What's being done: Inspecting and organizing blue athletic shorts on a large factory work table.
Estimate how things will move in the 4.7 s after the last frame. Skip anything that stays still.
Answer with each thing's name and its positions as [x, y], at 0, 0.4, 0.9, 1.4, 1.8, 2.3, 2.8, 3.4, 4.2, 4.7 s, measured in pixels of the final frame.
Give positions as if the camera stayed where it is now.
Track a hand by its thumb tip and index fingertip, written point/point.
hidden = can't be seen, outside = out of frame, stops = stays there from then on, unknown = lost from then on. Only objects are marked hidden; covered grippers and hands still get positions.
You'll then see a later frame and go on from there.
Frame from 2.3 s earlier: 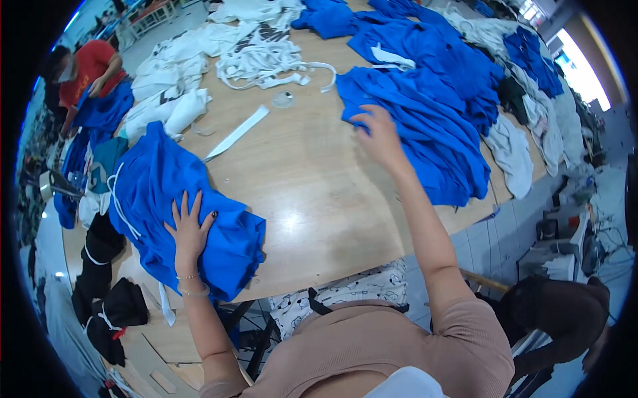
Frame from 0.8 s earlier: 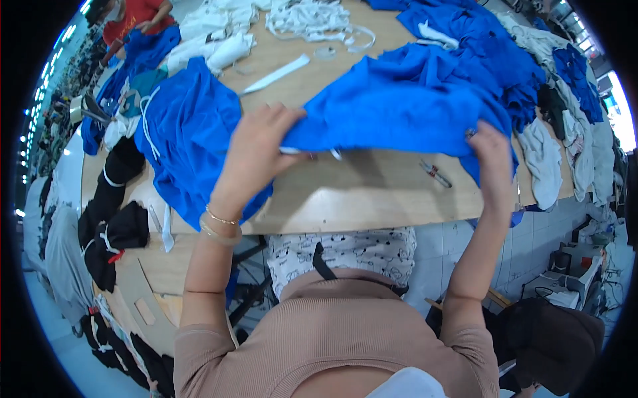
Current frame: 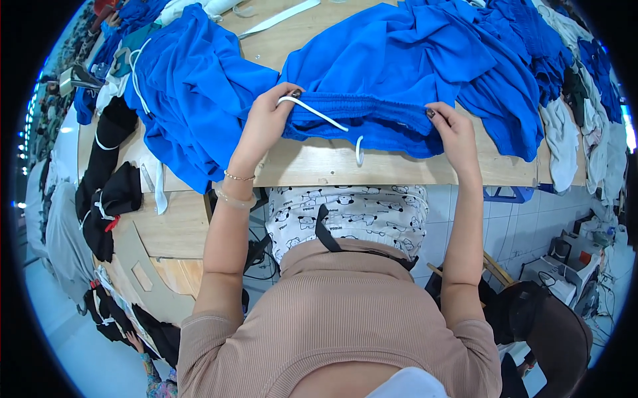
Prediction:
blue athletic shorts with white drawstring: [367, 85] [376, 75] [381, 40] [356, 105] [365, 116] [358, 109] [345, 109] [361, 115] [360, 118] [362, 120]
left hand: [294, 101]/[302, 94] [284, 90]/[277, 75] [319, 18]/outside [297, 113]/[296, 90] [372, 124]/[378, 108] [351, 43]/[369, 49] [330, 40]/[350, 45] [348, 93]/[371, 57] [396, 117]/[383, 99] [387, 127]/[384, 125]
right hand: [431, 113]/[428, 109] [469, 62]/[466, 59] unknown

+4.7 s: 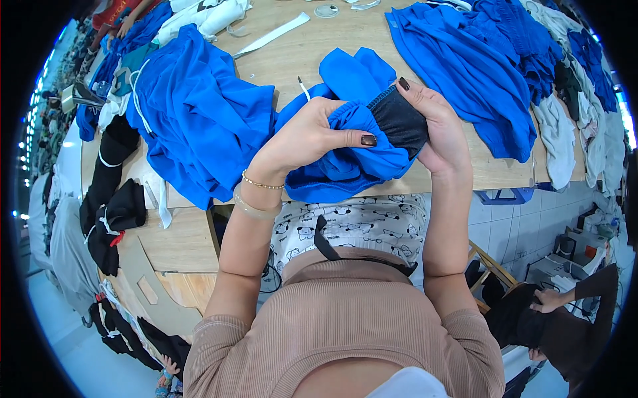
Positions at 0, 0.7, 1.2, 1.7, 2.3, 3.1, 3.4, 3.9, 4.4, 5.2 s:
blue athletic shorts with white drawstring: [354, 134] [367, 120] [364, 116] [362, 119] [362, 131] [360, 138] [362, 137] [364, 136] [360, 140] [359, 114]
left hand: [373, 142]/[371, 139] [360, 137]/[360, 115] [350, 153]/[347, 139] [330, 120]/[333, 117] [338, 105]/[344, 106] [327, 92]/[335, 102] [352, 116]/[351, 112] [347, 110]/[354, 120] [330, 97]/[347, 104] [332, 69]/[343, 55]
right hand: [403, 84]/[386, 92] [395, 109]/[404, 115] [406, 103]/[402, 115] [398, 115]/[389, 120] [367, 118]/[365, 109] [405, 98]/[381, 104] [413, 99]/[385, 114] [408, 106]/[394, 129] [393, 115]/[381, 131] [415, 96]/[405, 87]

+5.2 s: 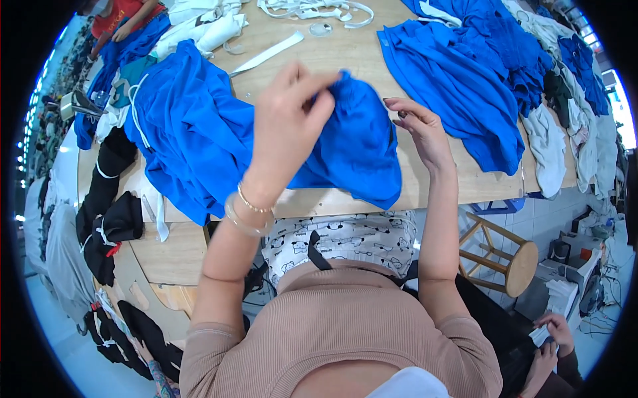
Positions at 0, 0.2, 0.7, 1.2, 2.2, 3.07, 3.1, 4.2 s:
blue athletic shorts with white drawstring: [349, 139] [335, 88] [307, 37] [386, 28] [500, 153] [133, 52] [127, 54] [193, 110]
left hand: [324, 96]/[334, 82] outside unknown
right hand: [404, 117]/[394, 109] [407, 76]/[402, 67] [356, 87]/[331, 76] [494, 42]/[474, 14] outside [482, 108]/[464, 97] [477, 107]/[459, 97] [222, 197]/[203, 173]

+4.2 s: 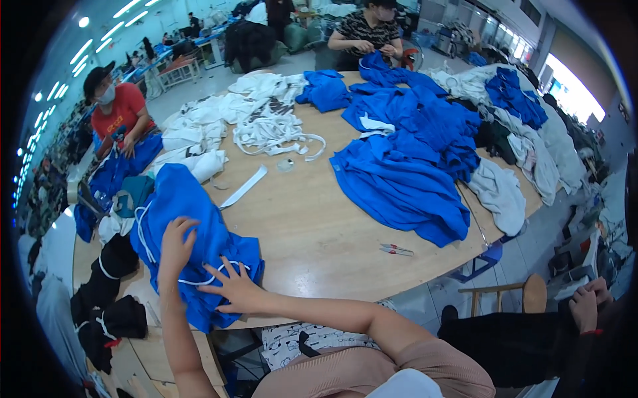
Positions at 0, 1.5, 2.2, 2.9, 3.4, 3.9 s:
blue athletic shorts with white drawstring: [199, 239] [192, 250] stops
blue athletic shorts with white drawstring: [401, 189] [401, 189] [403, 187] [395, 131] [319, 160] [307, 164]
left hand: [195, 237]/[197, 228] [170, 224]/[159, 209] [216, 243]/[211, 228] [284, 233]/[279, 204] [272, 115]/[275, 102] [281, 84]/[284, 86]
right hand: [224, 308]/[206, 288] [443, 220]/[450, 202] [472, 193]/[479, 187] [430, 27]/[414, 26] [358, 36]/[352, 40] [311, 98]/[327, 68]

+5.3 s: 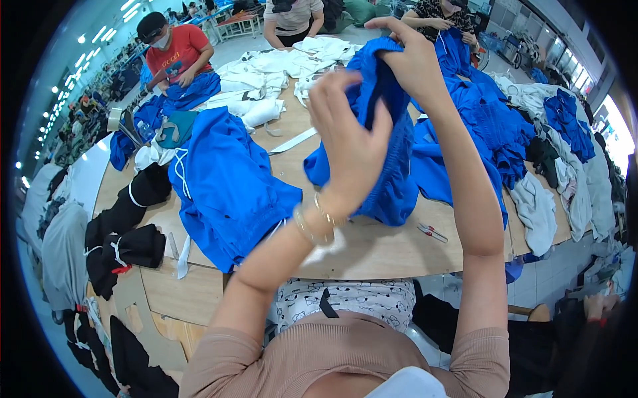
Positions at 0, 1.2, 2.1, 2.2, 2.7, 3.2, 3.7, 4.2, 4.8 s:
blue athletic shorts with white drawstring: [379, 144] [354, 198] [347, 195] [346, 197] [345, 198] [349, 201] [352, 210] stops
left hand: [379, 111]/[358, 82] [312, 224]/[323, 210] [303, 185]/[312, 177] [304, 184]/[314, 172] [320, 171]/[315, 167] [334, 191]/[335, 191] [328, 180]/[335, 179] [338, 185]/[342, 185] [346, 189]/[350, 192]
right hand: [378, 48]/[370, 24] [390, 252]/[395, 226] [387, 176]/[381, 186] [386, 173]/[378, 182] [364, 185]/[361, 182] [363, 193]/[361, 184] [373, 189]/[369, 185] [374, 188]/[370, 186] [365, 195]/[365, 189]

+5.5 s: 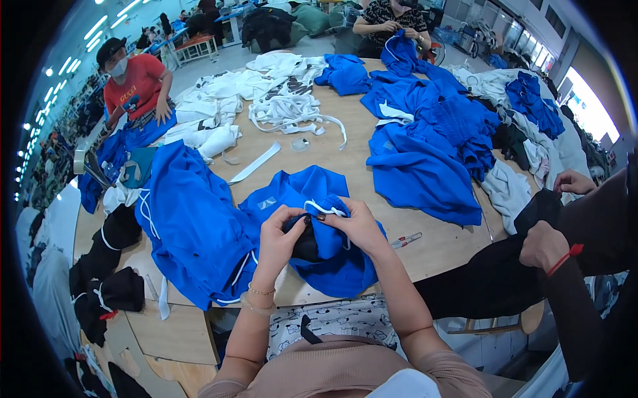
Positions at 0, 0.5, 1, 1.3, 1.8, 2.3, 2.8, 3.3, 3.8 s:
blue athletic shorts with white drawstring: [311, 231] [315, 230] [311, 234] [308, 235] [325, 202] [358, 106] [356, 113] stops
left hand: [306, 222]/[306, 217] [307, 232]/[307, 226] [309, 227]/[312, 227] [305, 224]/[311, 225] [313, 148]/[320, 142] [365, 51]/[367, 51] [380, 77]/[382, 76] [378, 78]/[378, 67] [375, 76]/[373, 75]
right hand: [321, 216]/[322, 214] [321, 212]/[325, 208] [316, 205]/[321, 204] [317, 201]/[319, 205] [315, 120]/[308, 132] [373, 51]/[370, 53] [388, 78]/[386, 77] stops

